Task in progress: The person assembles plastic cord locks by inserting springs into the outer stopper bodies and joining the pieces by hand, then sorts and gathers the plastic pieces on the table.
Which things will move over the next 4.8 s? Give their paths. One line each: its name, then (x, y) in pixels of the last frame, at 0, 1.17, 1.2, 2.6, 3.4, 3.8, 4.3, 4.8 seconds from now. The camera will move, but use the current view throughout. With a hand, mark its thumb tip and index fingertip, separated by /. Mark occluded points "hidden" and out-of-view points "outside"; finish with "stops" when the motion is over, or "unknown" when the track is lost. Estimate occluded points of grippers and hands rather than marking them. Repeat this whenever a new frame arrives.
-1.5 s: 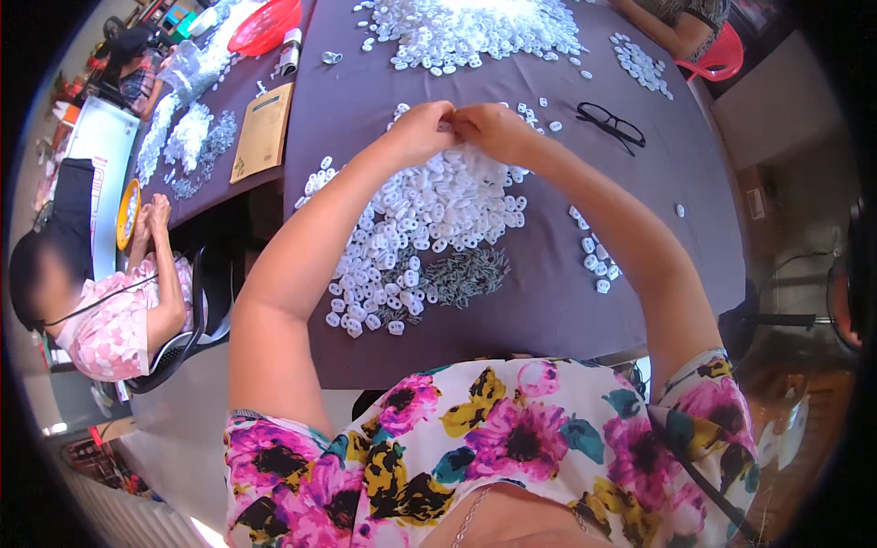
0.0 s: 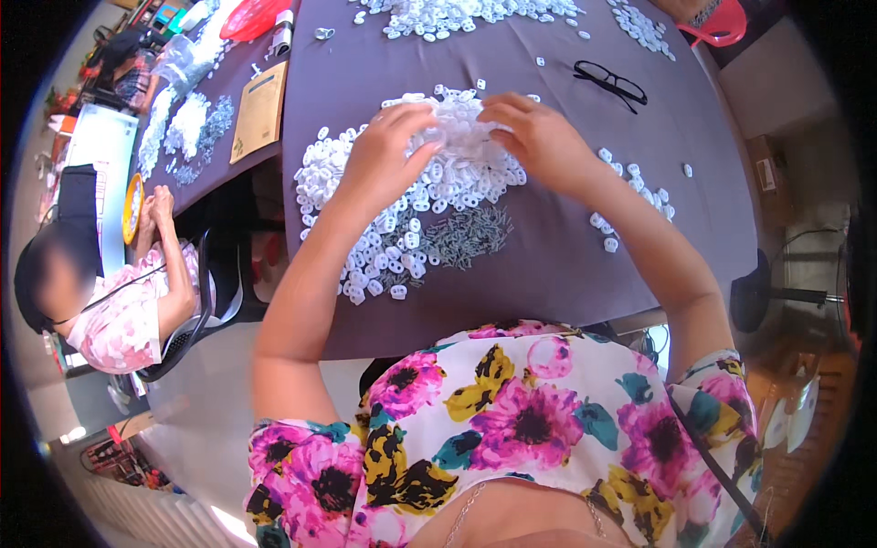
left hand: (433, 146)/(430, 125) (458, 304)/(450, 302) (459, 304)/(451, 301) (459, 297)/(450, 296) (442, 241)/(445, 231) (453, 197)/(452, 194) (455, 207)/(455, 201) (438, 209)/(440, 203)
right hand: (499, 132)/(491, 117) (472, 78)/(482, 83) (470, 79)/(480, 83) (481, 134)/(483, 122) (508, 177)/(503, 159) (518, 207)/(518, 196) (516, 245)/(512, 236) (530, 235)/(524, 222)

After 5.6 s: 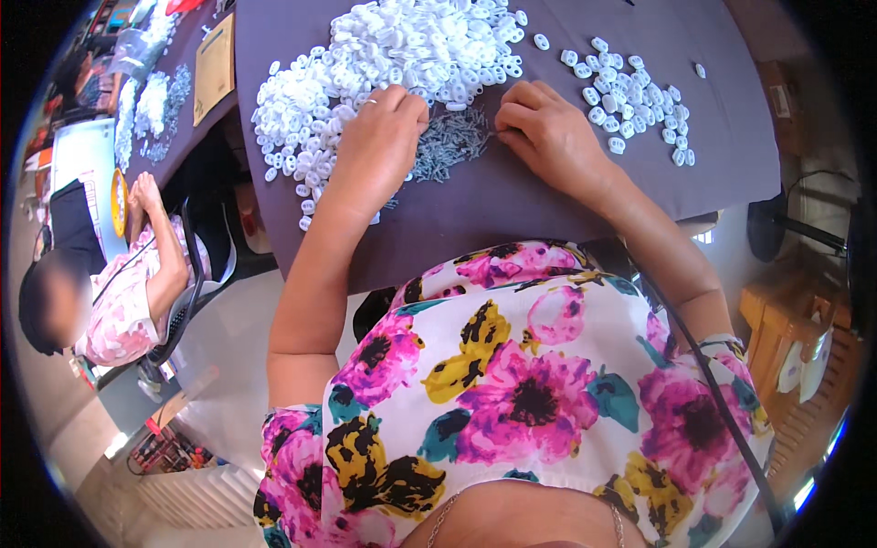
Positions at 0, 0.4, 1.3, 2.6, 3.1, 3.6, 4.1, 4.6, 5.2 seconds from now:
small white cord lock plunger: hidden hidden (409, 126) (440, 149) (459, 155) stops
small metal spring: hidden hidden hidden (505, 144) (472, 149) (472, 159) (475, 159) hidden hidden
left hand: (419, 125)/(418, 118) (413, 126)/(413, 119) (403, 125)/(403, 115) (432, 154)/(441, 139) (452, 164)/(456, 143) (456, 165)/(460, 139) (458, 175)/(465, 149) (456, 171)/(465, 149) (459, 165)/(466, 143)
right hand: (510, 137)/(507, 124) (506, 160)/(503, 151) (515, 134)/(511, 127) (523, 146)/(526, 138) (485, 157)/(479, 147) (483, 166)/(477, 149) stops

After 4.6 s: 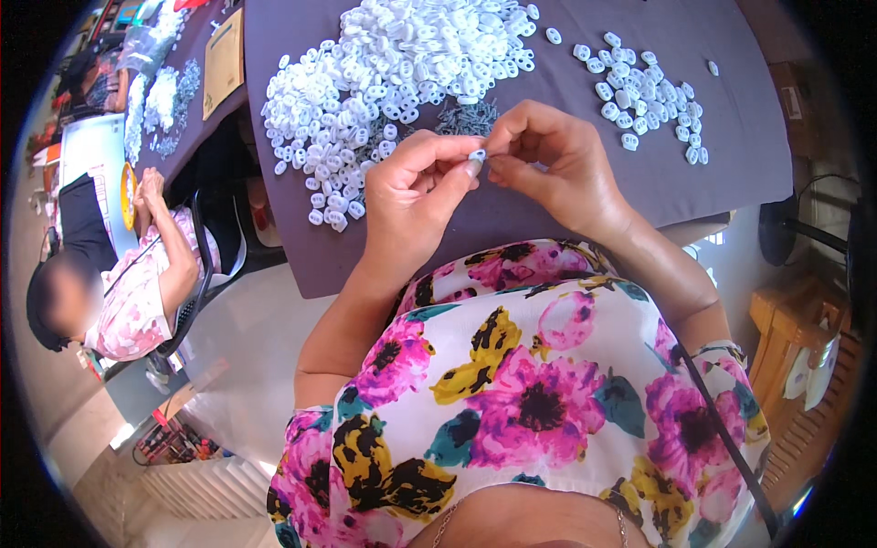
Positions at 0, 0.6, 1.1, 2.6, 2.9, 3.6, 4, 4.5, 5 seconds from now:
small white cord lock plunger: (477, 156) (478, 152) (479, 149) (483, 155) (479, 142) (492, 162) (514, 115) (525, 108) (487, 98)
small metal spring: hidden hidden hidden hidden hidden (496, 171) (504, 146) (515, 112) (476, 103)
left hand: (471, 167)/(480, 145) (474, 161)/(481, 139) (472, 159)/(481, 137) (476, 160)/(485, 142) (474, 152)/(481, 129) (479, 157)/(470, 100) (461, 100)/(461, 84) (472, 96)/(467, 83) (457, 120)/(463, 101)
right hand: (497, 166)/(495, 150) (499, 164)/(498, 149) (497, 163)/(496, 146) (495, 162)/(495, 150) (496, 149)/(493, 135) (503, 159)/(489, 147) (525, 117)/(509, 113) (532, 107)/(524, 107) (496, 93)/(485, 96)

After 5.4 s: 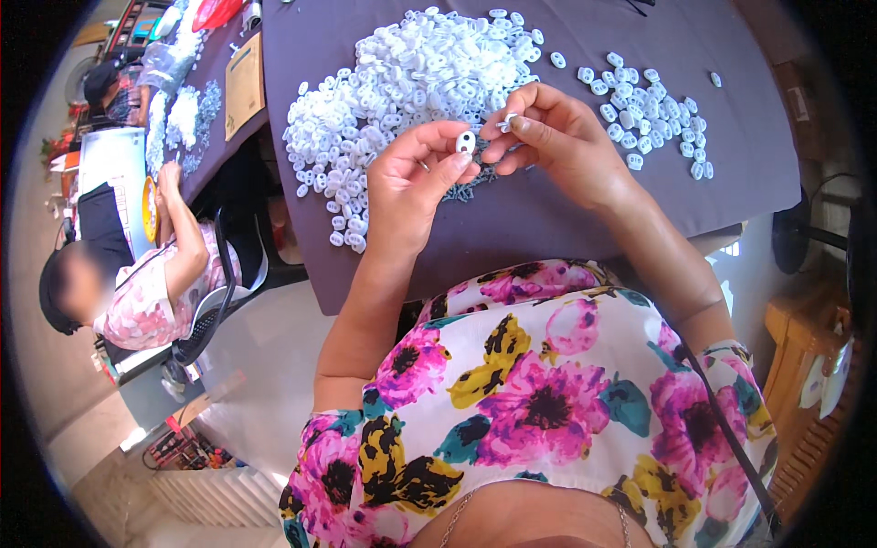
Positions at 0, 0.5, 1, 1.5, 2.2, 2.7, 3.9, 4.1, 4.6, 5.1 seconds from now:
small white cord lock plunger: (508, 122) (498, 139) (503, 143) (502, 151) (506, 150) (507, 139) (498, 144) (499, 146) (500, 150) (498, 155)
small metal spring: (500, 126) (488, 144) (491, 148) (491, 158) (495, 157) (498, 143) hidden hidden hidden hidden
white oval cord lock body: (466, 142) (475, 158) (471, 150) (469, 152) (465, 150) (476, 156) (473, 155) (477, 155) (478, 158) (482, 161)
left hand: (461, 154)/(465, 130) (470, 163)/(472, 127) (461, 156)/(465, 137) (463, 159)/(463, 136) (463, 158)/(460, 136) (473, 161)/(478, 142) (475, 164)/(478, 140) (472, 164)/(477, 138) (475, 168)/(477, 140) (479, 171)/(479, 147)
right hand: (516, 118)/(504, 119) (508, 139)/(500, 137) (511, 143)/(498, 139) (511, 157)/(505, 150) (514, 152)/(505, 149) (518, 132)/(510, 136) (505, 145)/(494, 140) (504, 149)/(495, 142) (506, 153)/(496, 145) (505, 157)/(494, 150)

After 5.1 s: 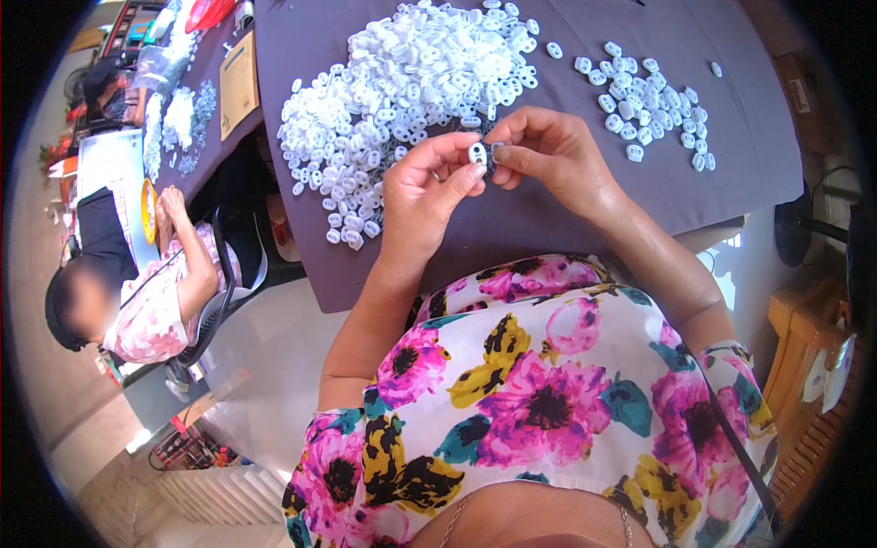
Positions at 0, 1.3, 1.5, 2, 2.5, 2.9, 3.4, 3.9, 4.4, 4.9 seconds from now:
small white cord lock plunger: (495, 148) (493, 155) (503, 179) (509, 194) hidden hidden hidden hidden hidden hidden
white oval cord lock body: (478, 155) (480, 152) (492, 174) (505, 194) (513, 204) (511, 202) (511, 203) (509, 193) hidden hidden
left hand: (475, 165)/(475, 141) (479, 168)/(479, 134) (485, 178)/(484, 138) (500, 196)/(509, 163) (494, 191)/(504, 142) (493, 183)/(505, 145) (501, 192)/(511, 150) (497, 183)/(504, 147) (333, 207)/(318, 177) (454, 140)/(456, 120)
right hand: (502, 151)/(490, 143) (509, 155)/(497, 132) (506, 201)/(484, 167) (507, 218)/(502, 199) (510, 225)/(504, 199) (506, 225)/(504, 193) (506, 222)/(509, 200) (505, 213)/(501, 188) (531, 150)/(526, 132) (520, 145)/(523, 139)

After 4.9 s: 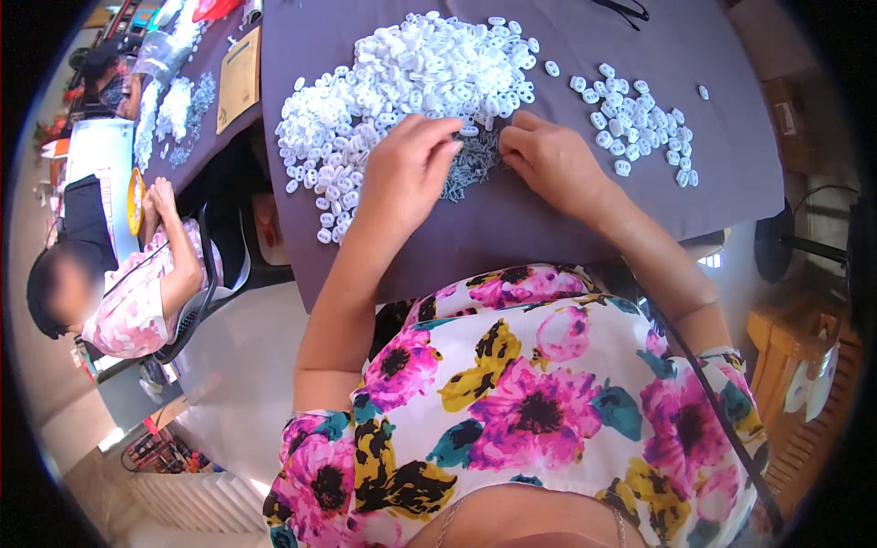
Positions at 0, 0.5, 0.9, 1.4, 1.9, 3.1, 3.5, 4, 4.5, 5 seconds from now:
small white cord lock plunger: hidden hidden hidden (474, 150) (461, 167) (489, 176) (491, 180) (493, 181) (491, 167) (499, 192)
small metal spring: hidden hidden hidden hidden hidden (502, 187) (503, 181) (504, 179) (499, 168) hidden
left hand: (453, 147)/(456, 128) (455, 147)/(450, 141) (485, 128)/(478, 118) (470, 156)/(473, 143) (461, 174)/(464, 161) (485, 185)/(488, 169) (488, 187)/(491, 169) (490, 188)/(495, 172) (488, 175)/(492, 160) (504, 198)/(494, 145)
right hand: (513, 157)/(517, 151) (523, 157)/(527, 150) (534, 157)/(529, 145) (521, 166)/(516, 150) (536, 162)/(531, 148) (513, 178)/(513, 173) (509, 185)/(511, 174) (508, 186)/(513, 176) (507, 174)/(507, 160) (510, 186)/(503, 177)

